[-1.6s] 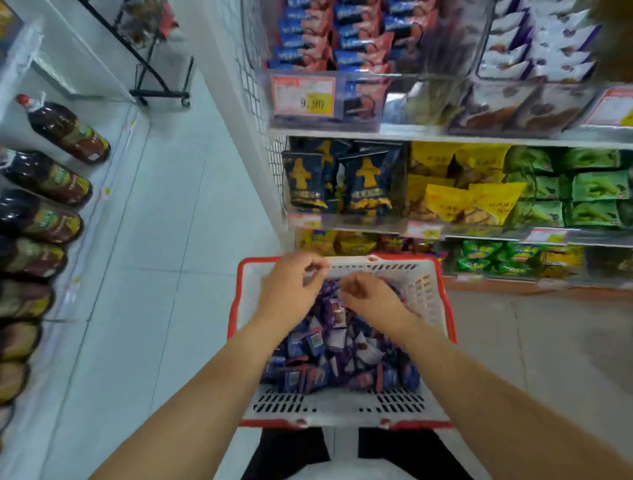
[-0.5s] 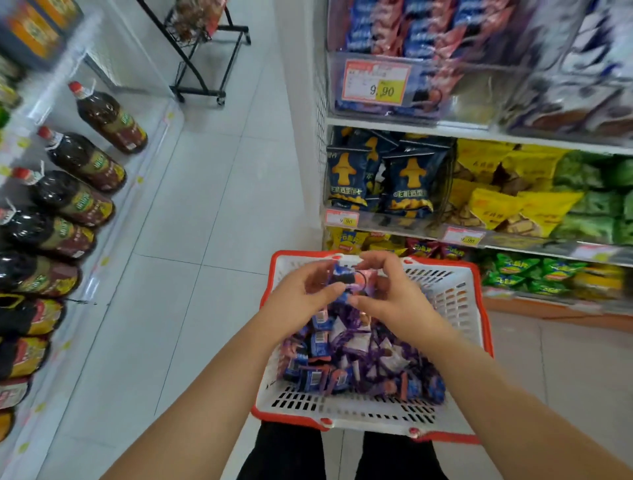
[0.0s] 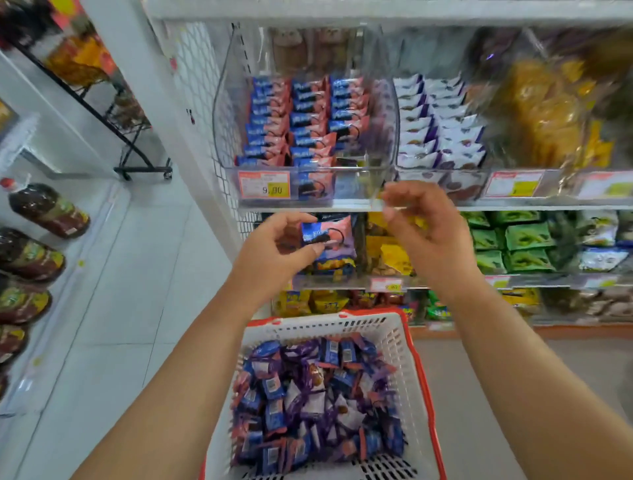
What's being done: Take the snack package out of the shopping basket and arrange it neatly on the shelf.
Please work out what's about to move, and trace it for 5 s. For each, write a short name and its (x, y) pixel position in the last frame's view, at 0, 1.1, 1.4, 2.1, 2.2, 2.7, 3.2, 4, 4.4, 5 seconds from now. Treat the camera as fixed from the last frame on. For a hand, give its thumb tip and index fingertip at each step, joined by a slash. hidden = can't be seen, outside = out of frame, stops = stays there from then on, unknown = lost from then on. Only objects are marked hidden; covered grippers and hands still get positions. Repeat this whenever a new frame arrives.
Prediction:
blue and pink snack packet: (327, 236) (356, 139) (356, 141) (353, 142) (353, 142) (353, 142) (353, 142) (353, 142) hidden hidden
blue and pink snack packet: hidden hidden hidden hidden hidden (290, 442) (297, 341) (353, 120) (360, 141) (355, 145)
left hand: (320, 247)/(317, 223) (348, 142)/(346, 127) (353, 143)/(344, 122) (289, 342)/(292, 327) (275, 386)/(279, 373) (249, 409)/(253, 401) (299, 346)/(299, 323) (348, 126)/(348, 105) (354, 149)/(352, 134) (354, 153)/(348, 133)
right hand: (385, 210)/(389, 189) (382, 165)/(386, 139) (382, 165)/(386, 139) (321, 354)/(315, 351) (308, 400)/(303, 395) (284, 447)/(292, 437) (296, 353)/(296, 308) (392, 165)/(403, 135) (388, 171)/(401, 137) (386, 172)/(400, 137)

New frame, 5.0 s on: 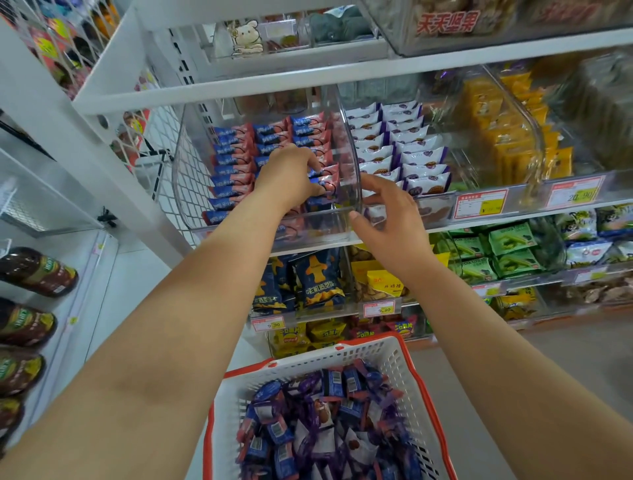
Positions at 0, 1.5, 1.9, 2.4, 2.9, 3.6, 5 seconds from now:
blue and pink snack packet: hidden (317, 462) (303, 393) (303, 373) (303, 314) (320, 172) (324, 198)
left hand: (323, 189)/(315, 170) (290, 453)/(299, 436) (303, 405)/(284, 358) (286, 376)/(274, 339) (305, 324)/(302, 301) (320, 179)/(313, 163) (319, 216)/(321, 211)
right hand: (354, 211)/(363, 174) (317, 458)/(316, 441) (304, 383)/(306, 370) (311, 373)/(303, 349) (312, 320)/(314, 293) (385, 244)/(388, 225) (357, 256)/(357, 227)

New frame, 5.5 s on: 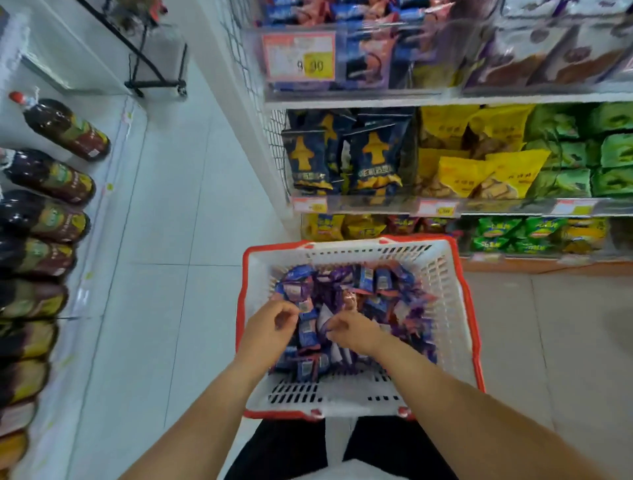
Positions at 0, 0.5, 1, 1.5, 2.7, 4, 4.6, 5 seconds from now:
blue and pink snack packet: hidden (284, 317) (321, 291) (403, 45) (419, 64) stops
left hand: (295, 318)/(302, 315) (250, 328)/(257, 324) (310, 299)/(312, 263) (401, 68)/(405, 11) outside/(403, 21) outside outside outside
right hand: (328, 333)/(328, 331) (294, 304)/(290, 310) (311, 314)/(326, 285) (524, 45)/(557, 5) unknown

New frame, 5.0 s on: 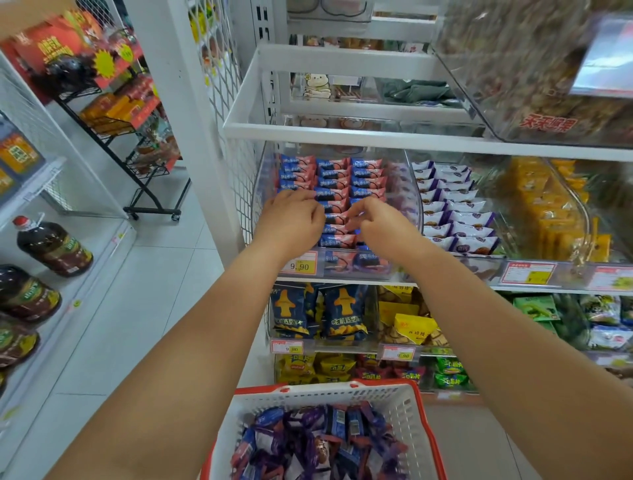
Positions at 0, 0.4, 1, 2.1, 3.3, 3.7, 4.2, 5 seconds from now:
left hand: (318, 205)/(317, 210) (322, 202)/(324, 227) (324, 210)/(321, 222) (378, 211)/(375, 212) (309, 233)/(293, 235) (330, 382)/(337, 366) outside outside
right hand: (366, 221)/(347, 214) (352, 226)/(338, 222) (368, 223)/(353, 212) (422, 253)/(406, 219) (421, 261)/(404, 222) (375, 388)/(369, 381) outside outside

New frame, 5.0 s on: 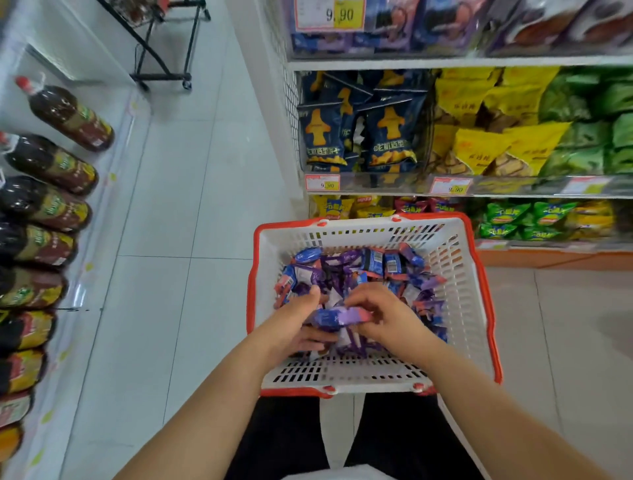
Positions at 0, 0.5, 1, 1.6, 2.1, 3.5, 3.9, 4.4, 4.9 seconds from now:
blue and pink snack packet: (339, 317) (381, 253) (338, 193) (338, 123) outside outside outside outside outside
left hand: (322, 291)/(330, 299) (363, 277)/(358, 239) (341, 203)/(340, 184) (338, 152)/(343, 145) outside (287, 25)/outside (290, 25)/outside (305, 58)/outside (304, 310)/(310, 299)
right hand: (352, 325)/(345, 306) (423, 230)/(405, 227) (387, 215)/(382, 167) (341, 136)/(353, 134) outside outside outside outside (347, 322)/(350, 319)

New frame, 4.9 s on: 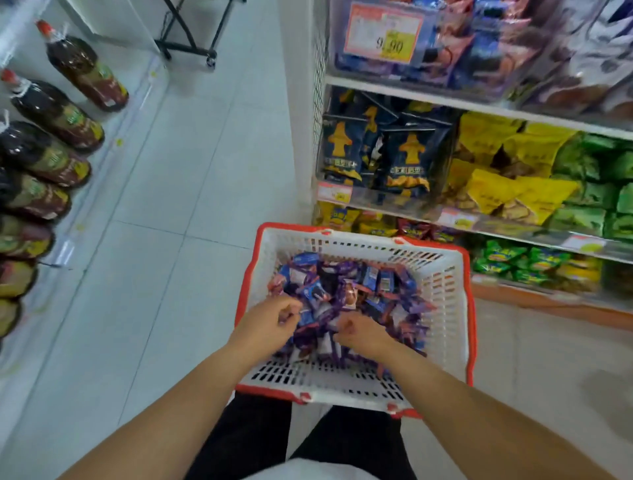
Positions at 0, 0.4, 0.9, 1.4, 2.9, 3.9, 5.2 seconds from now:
blue and pink snack packet: (315, 294) (311, 290) (326, 267) (477, 28) outside hidden outside
left hand: (296, 315)/(303, 306) (272, 333)/(279, 322) (318, 280)/(317, 257) (420, 54)/(411, 46) (372, 51)/outside (290, 321)/(297, 317) (362, 258)/(359, 240)
right hand: (335, 334)/(338, 331) (312, 297)/(335, 277) (329, 279)/(331, 257) (466, 61)/(483, 56) outside (327, 334)/(331, 331) (397, 237)/(380, 242)

